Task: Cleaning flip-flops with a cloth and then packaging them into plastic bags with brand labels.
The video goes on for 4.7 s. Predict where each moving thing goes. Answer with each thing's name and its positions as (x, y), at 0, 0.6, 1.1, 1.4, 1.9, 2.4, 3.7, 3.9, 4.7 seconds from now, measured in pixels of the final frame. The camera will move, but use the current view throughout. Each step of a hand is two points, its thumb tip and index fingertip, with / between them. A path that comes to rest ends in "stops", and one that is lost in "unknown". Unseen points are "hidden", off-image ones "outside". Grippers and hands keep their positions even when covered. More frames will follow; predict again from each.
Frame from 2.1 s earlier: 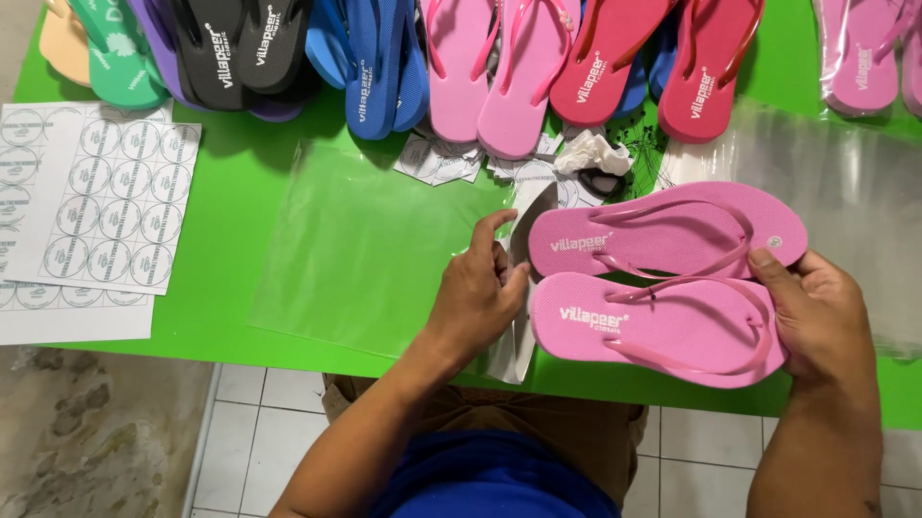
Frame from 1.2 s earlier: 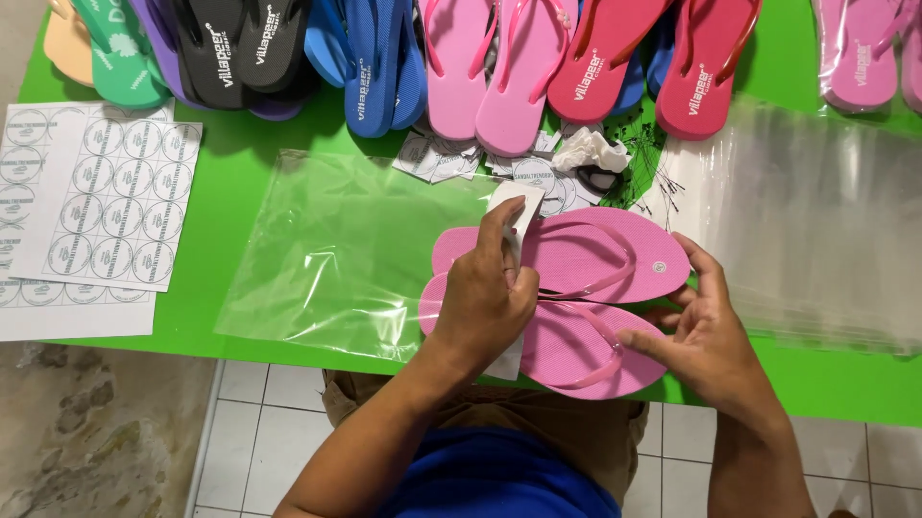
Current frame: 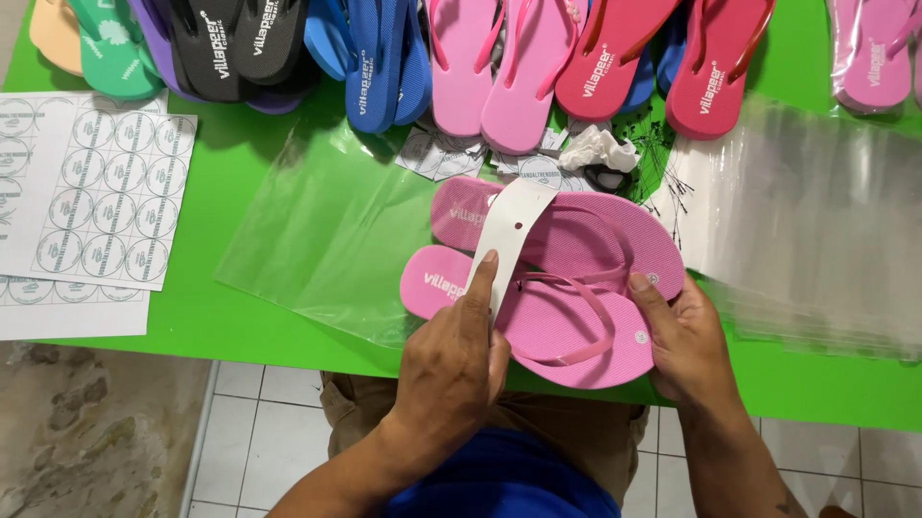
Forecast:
pair of pink flip-flops: (542, 282) (498, 284) (483, 294) (470, 298) (477, 286) (504, 270) (496, 270) (491, 270) (444, 268)
clear plastic bag with white header: (377, 245) (358, 259) (360, 262) (353, 272) (373, 254) (418, 233) (426, 248) (416, 251) (450, 277)
left hand: (487, 324)/(486, 260) (534, 330)/(530, 264) (502, 338)/(510, 274) (522, 335)/(525, 280) (516, 328)/(509, 269) (504, 329)/(496, 269) (550, 321)/(538, 245) (542, 279)/(559, 228) (557, 289)/(526, 224)
right hand: (637, 276)/(626, 258) (561, 327)/(570, 275) (565, 304)/(547, 278) (568, 285)/(538, 305) (557, 304)/(541, 293) (597, 293)/(581, 283) (550, 322)/(583, 278) (546, 324)/(583, 266) (538, 248)/(563, 283)

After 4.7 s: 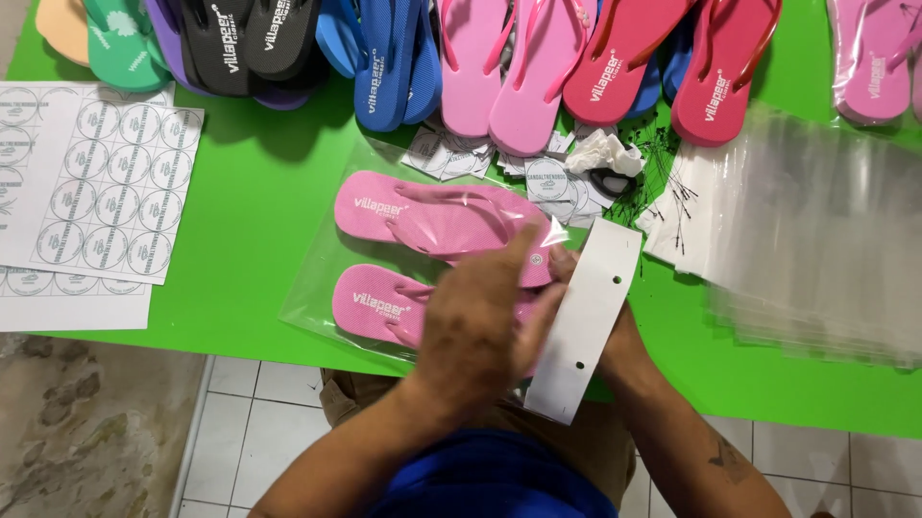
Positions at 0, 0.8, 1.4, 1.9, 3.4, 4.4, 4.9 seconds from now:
pair of pink flip-flops: (449, 268) (459, 260) (461, 276) (460, 280) (432, 270) stops
clear plastic bag with white header: (458, 276) (473, 271) (480, 285) (467, 287) (449, 281) (460, 277) (459, 279)
left hand: (563, 291)/(535, 225) (420, 249)/(376, 195) (336, 237)/(331, 198) (611, 433)/(580, 352) (426, 256)/(397, 200) (384, 234)/(371, 185) (389, 223)/(375, 185)
right hand: (544, 249)/(568, 285) (546, 240)/(566, 220) (578, 336)/(580, 268) (577, 353)/(566, 314) (506, 346)/(499, 303) (664, 264)/(615, 257) (595, 260)/(601, 298)

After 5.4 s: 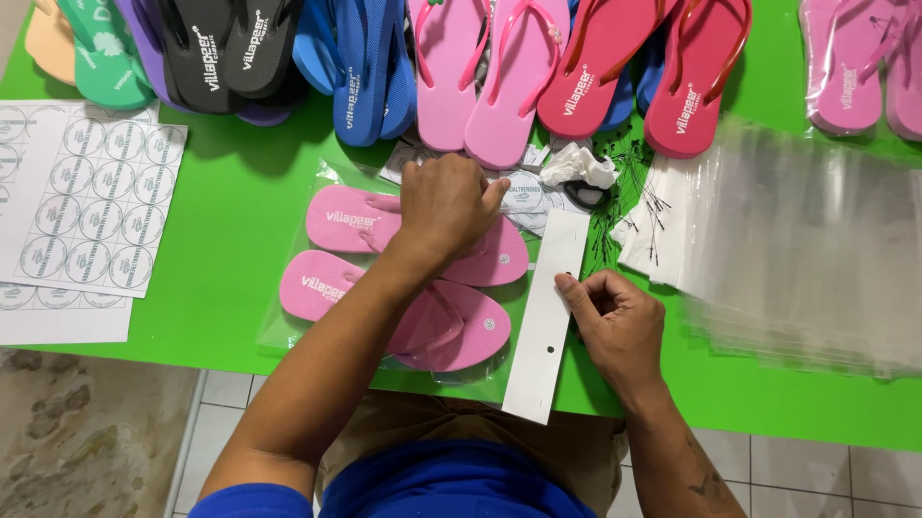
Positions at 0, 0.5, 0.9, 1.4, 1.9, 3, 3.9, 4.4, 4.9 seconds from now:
square paper label with round logo: (521, 191) (523, 187) (587, 245) (595, 290) (583, 276) (501, 297) stops
left hand: (499, 186)/(481, 198) (507, 180)/(502, 191) (565, 239)/(558, 234) (571, 295)/(555, 295) (563, 260)/(547, 260) (551, 374)/(532, 405) (369, 250)/(284, 207) (379, 256)/(339, 208) (378, 258)/(336, 209)
right hand: (563, 273)/(577, 309) (568, 271)/(576, 310) (615, 274)/(612, 258) (598, 274)/(596, 287) (599, 271)/(602, 282) (541, 295)/(533, 311) (530, 294)/(535, 294) (548, 275)/(538, 287) (550, 277)/(576, 304)

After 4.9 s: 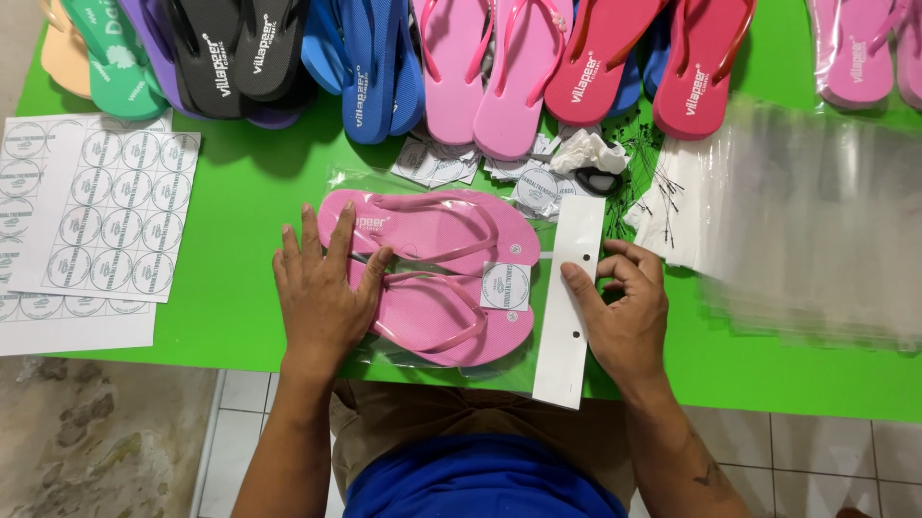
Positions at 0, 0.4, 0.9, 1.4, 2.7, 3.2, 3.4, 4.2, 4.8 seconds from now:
pair of pink flip-flops: (425, 275) (425, 275) (425, 275) (508, 272) (515, 273) (523, 265) (526, 264) (530, 237) (482, 122)
clear plastic bag with white header: (449, 285) (457, 288) (473, 289) (512, 257) (521, 261) (531, 254) (534, 255) (538, 231) (457, 109)
square paper label with round logo: (506, 286) (506, 286) (506, 286) (547, 198) (535, 190) (545, 189) (547, 186) (546, 162) (423, 55)
left hand: (394, 254)/(350, 207) (409, 232)/(335, 175) (591, 233)/(586, 208) (490, 114)/(484, 134) (448, 120)/(454, 146) (446, 107)/(474, 138) (493, 120)/(492, 156) (448, 120)/(460, 157) (309, 89)/(344, 100)
right hand: (566, 265)/(593, 290) (575, 268)/(617, 231) (596, 267)/(612, 235) (724, 147)/(644, 146) (630, 137)/(619, 177) (670, 129)/(639, 183) (672, 129)/(638, 184) (750, 149)/(646, 147) (565, 222)/(555, 218)

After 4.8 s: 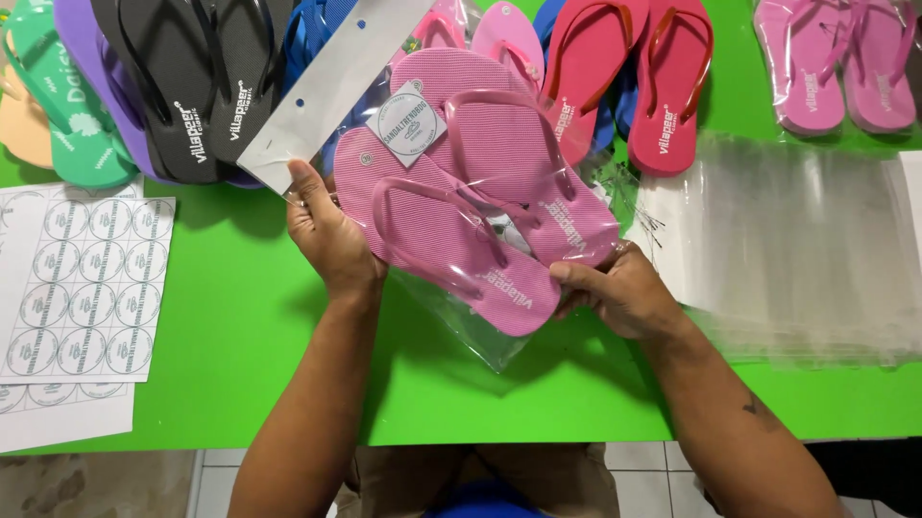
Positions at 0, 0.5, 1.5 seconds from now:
pair of pink flip-flops: (473, 187) (500, 170) (889, 32)
clear plastic bag with white header: (444, 170) (473, 153) (877, 29)
square paper label with round logo: (408, 124) (442, 93) hidden
left hand: (294, 164)/(329, 170) (275, 189)/(328, 142) (477, 211)/(490, 234)
right hand: (559, 270)/(547, 265) (567, 260)/(566, 246) (875, 94)/(876, 104)

